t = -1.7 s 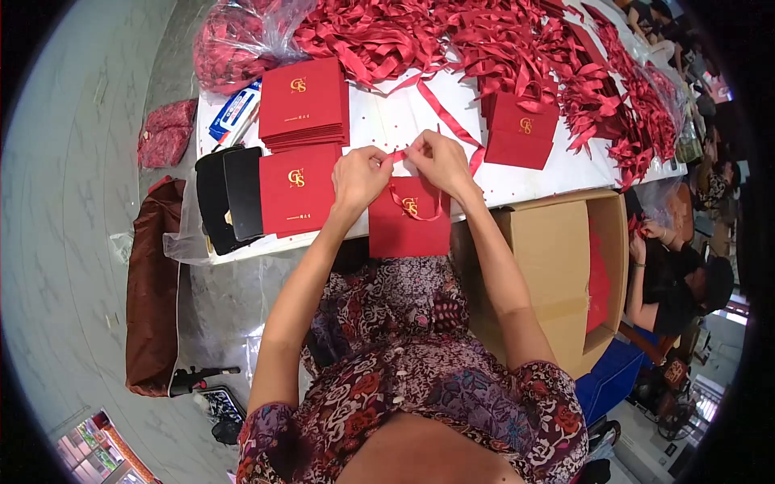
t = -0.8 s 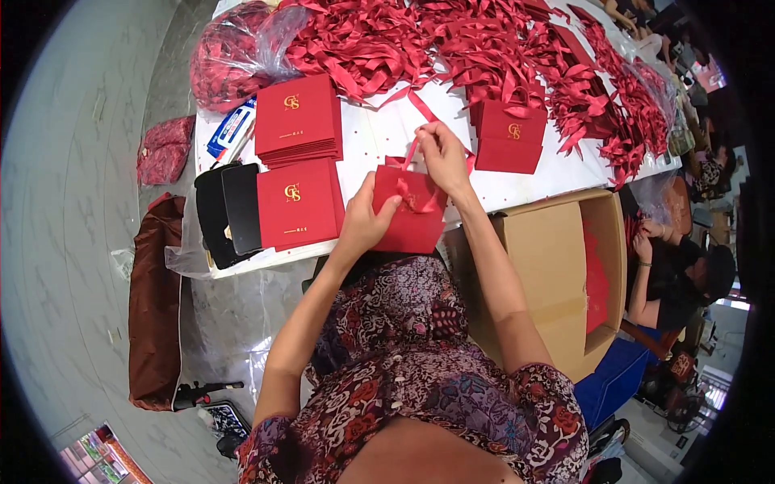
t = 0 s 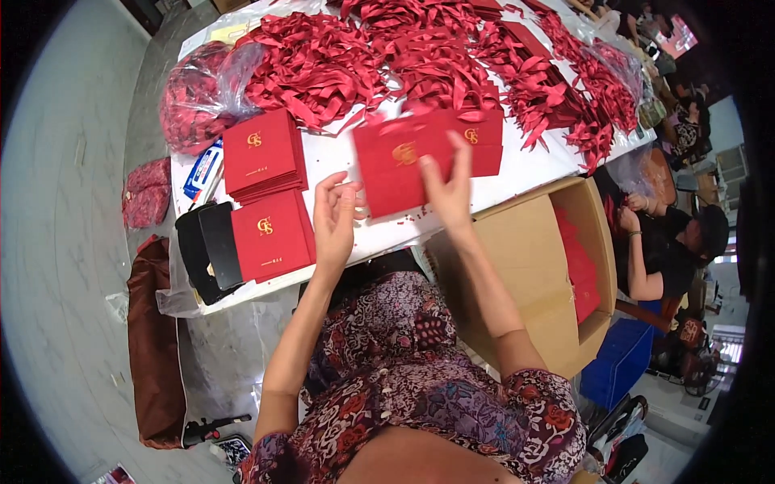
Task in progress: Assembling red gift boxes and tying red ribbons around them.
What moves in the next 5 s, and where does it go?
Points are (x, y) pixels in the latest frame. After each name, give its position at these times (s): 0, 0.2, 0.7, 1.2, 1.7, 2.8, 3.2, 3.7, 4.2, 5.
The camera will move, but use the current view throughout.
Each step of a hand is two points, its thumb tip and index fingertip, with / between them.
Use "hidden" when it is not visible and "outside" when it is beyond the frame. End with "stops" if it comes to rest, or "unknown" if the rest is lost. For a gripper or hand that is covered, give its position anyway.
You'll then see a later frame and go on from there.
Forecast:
red paper gift bag with gold logo: (406, 163) (479, 137) (469, 139) (475, 145) stops
red paper gift bag with gold logo: (270, 236) (270, 236) (270, 236) (270, 236) (276, 235) (360, 227) (368, 233) (369, 236) (369, 238) (367, 245)
red satin ribbon: (379, 149) (379, 149) (379, 149) (379, 149) (379, 157) (397, 248) (372, 210) (374, 211) (396, 247) (390, 237)
left hand: (347, 189)/(346, 174) (343, 198)/(358, 193) (328, 209)/(348, 209) (293, 222)/(303, 232) (266, 243)/(269, 245) (382, 248)/(371, 221) (369, 216)/(358, 189) (370, 214)/(367, 198) (365, 215)/(368, 200) (371, 217)/(368, 205)
right hand: (426, 157)/(448, 133) (482, 140)/(519, 128) (460, 153)/(499, 128) (460, 169)/(470, 152) (427, 199)/(423, 190) (417, 200)/(417, 197) (383, 202)/(388, 198) (382, 206)/(390, 205) (376, 210)/(387, 206) (383, 201)/(385, 200)

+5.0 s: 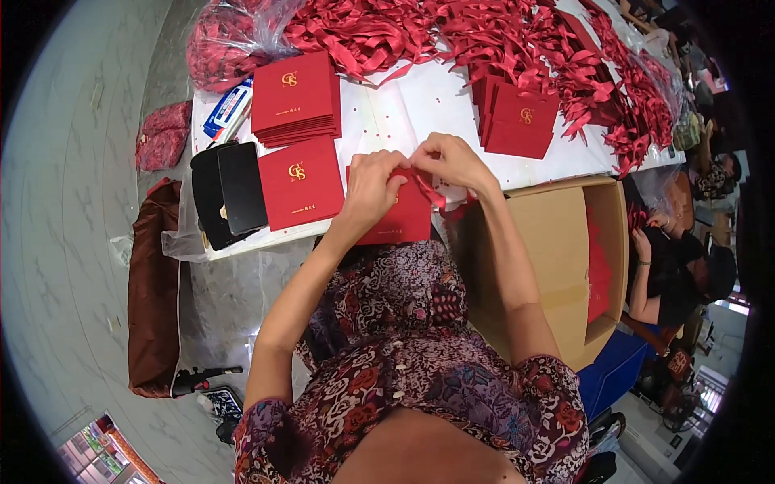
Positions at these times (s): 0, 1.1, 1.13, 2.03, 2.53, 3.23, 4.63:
red paper gift bag with gold logo: (394, 206) (393, 191) (394, 191) (390, 190) (390, 190) (405, 197) (409, 201)
red satin ribbon: (434, 197) (419, 161) (418, 160) (400, 167) (428, 176) (448, 165) (399, 196)
left hand: (402, 177)/(401, 164) (392, 154)/(383, 144) (392, 152)/(383, 142) (381, 175)/(386, 172) (394, 195)/(392, 189) (385, 177)/(378, 152) (387, 167)/(377, 163)
right hand: (416, 162)/(418, 162) (427, 185)/(448, 190) (426, 181)/(448, 188) (418, 154)/(415, 149) (432, 170)/(421, 162) (401, 173)/(407, 169) (399, 157)/(400, 154)

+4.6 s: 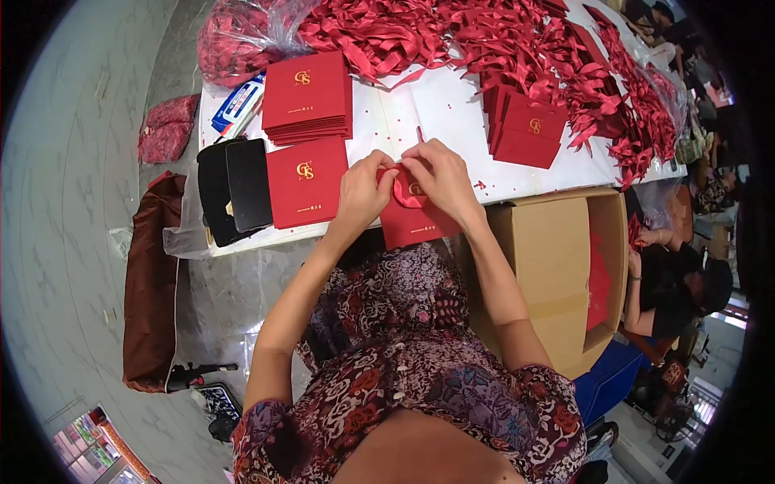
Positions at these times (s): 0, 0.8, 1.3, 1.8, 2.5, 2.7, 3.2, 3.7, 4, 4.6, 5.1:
red paper gift bag with gold logo: (417, 204) (408, 205) (406, 200) (401, 198) (402, 195) (402, 195) (404, 196) (400, 201) (414, 169) (387, 187) (407, 197)
red satin ribbon: (407, 200) (425, 215) (430, 200) (416, 184) (420, 177) (428, 174) (427, 175) (418, 188) (435, 158) (431, 127) (418, 119)
red satin ribbon: hidden hidden hidden hidden hidden hidden hidden hidden (408, 79) (408, 79) (391, 92)
left hand: (397, 171)/(387, 165) (402, 176)/(398, 168) (396, 165)/(391, 158) (365, 149)/(374, 150) (376, 143)/(381, 149) (393, 132)/(383, 125) (399, 138)/(394, 138) (389, 146)/(387, 142) (376, 167)/(367, 151) (384, 200)/(380, 185) (416, 224)/(421, 182)
right hand: (410, 161)/(410, 158) (403, 165)/(403, 169) (386, 141)/(390, 146) (424, 128)/(435, 131) (420, 127)/(419, 120) (419, 130)/(415, 126) (410, 132)/(406, 131) (411, 138)/(413, 136) (451, 114)/(449, 114) (428, 103)/(426, 104) (413, 97)/(406, 87)

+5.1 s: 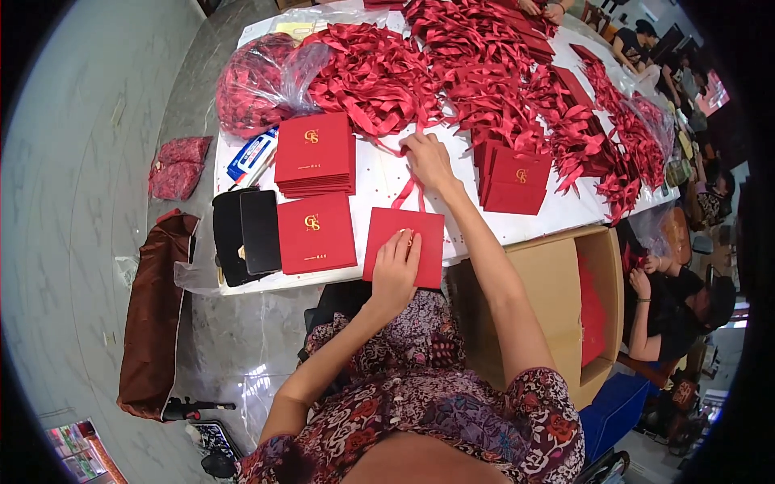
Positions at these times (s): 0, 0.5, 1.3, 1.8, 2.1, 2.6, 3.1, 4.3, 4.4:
red satin ribbon: (390, 149) (429, 177) (421, 235) (437, 189) (435, 189) (423, 235) (423, 237) (419, 219) (418, 218)
left hand: (413, 272)/(417, 233) (402, 220)/(401, 212) (404, 226)/(407, 218) (408, 217)/(408, 196) (403, 219)/(408, 203) (403, 219)/(409, 205) (401, 225)/(405, 208) (398, 205)/(390, 196) (398, 204)/(390, 194)
right hand: (410, 154)/(404, 144) (415, 214)/(413, 208) (429, 216)/(428, 217) (425, 214)/(433, 216) (419, 214)/(428, 217) (416, 213)/(423, 215) (418, 210)/(423, 214) (429, 223)/(441, 221) (428, 226)/(441, 224)

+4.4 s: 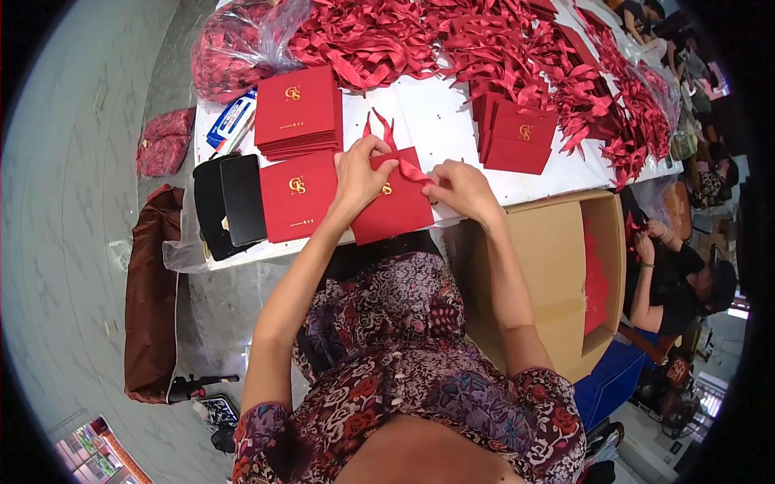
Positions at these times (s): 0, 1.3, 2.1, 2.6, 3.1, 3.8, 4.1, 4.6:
red paper gift bag with gold logo: (387, 197) (391, 190) (393, 196) (398, 196) (407, 189) (402, 200) (405, 210) (402, 214)
red satin ribbon: (415, 175) (427, 163) (437, 170) (437, 168) (422, 155) (396, 182) (424, 200) (399, 198)
left hand: (393, 161)/(384, 151) (381, 185)/(381, 180) (368, 171)/(365, 160) (367, 170)/(367, 163) (369, 171)/(369, 166) (382, 177)/(374, 171) (389, 182)/(388, 174) (385, 176)/(377, 171)
right hand: (427, 184)/(440, 183) (390, 193)/(392, 184) (385, 171)/(393, 171) (385, 175)/(393, 177) (383, 176)/(392, 173) (399, 167)/(401, 159) (394, 167)/(398, 172) (395, 131)/(399, 134)

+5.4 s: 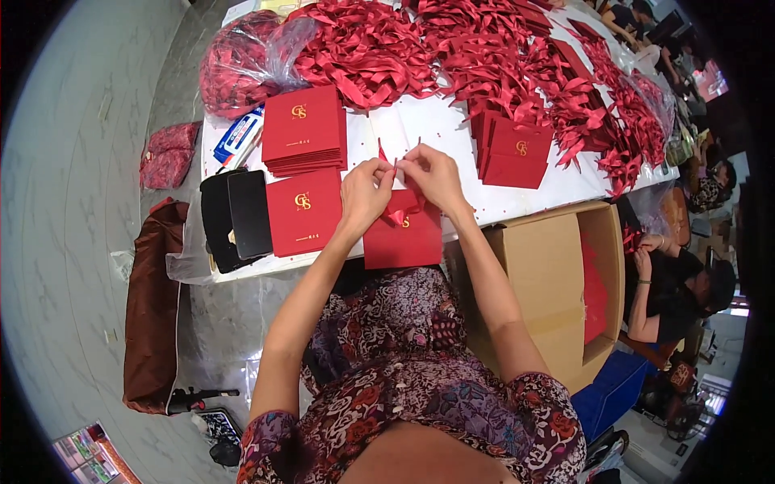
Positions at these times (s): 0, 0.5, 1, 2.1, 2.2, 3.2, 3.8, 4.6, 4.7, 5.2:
red paper gift bag with gold logo: (402, 229) (406, 225) (419, 233) (511, 158) (509, 158) (520, 156) stops
red paper gift bag with gold logo: (305, 211) (305, 211) (305, 211) (305, 211) (305, 211) (305, 211) (308, 214) (320, 215) stops
red satin ribbon: (398, 215) (403, 211) (425, 170) hidden hidden hidden hidden hidden hidden hidden
red satin ribbon: hidden hidden hidden hidden hidden hidden (379, 104) (379, 153) (386, 157) (460, 242)
left hand: (391, 174)/(387, 173) (397, 174)/(393, 167) (411, 226)/(403, 194) (416, 218)/(419, 194) (417, 219)/(420, 195) (421, 224)/(424, 207) (325, 199)/(310, 178) (396, 193)/(396, 192) (405, 193)/(409, 196) (338, 202)/(324, 174)
right hand: (404, 162)/(412, 161) (415, 163)/(416, 163) (434, 139)/(435, 141) (500, 167)/(546, 152) (497, 168)/(542, 153) (463, 155)/(467, 142) (378, 116)/(386, 113) (403, 197)/(405, 193) (412, 193)/(412, 190) (448, 198)/(446, 192)

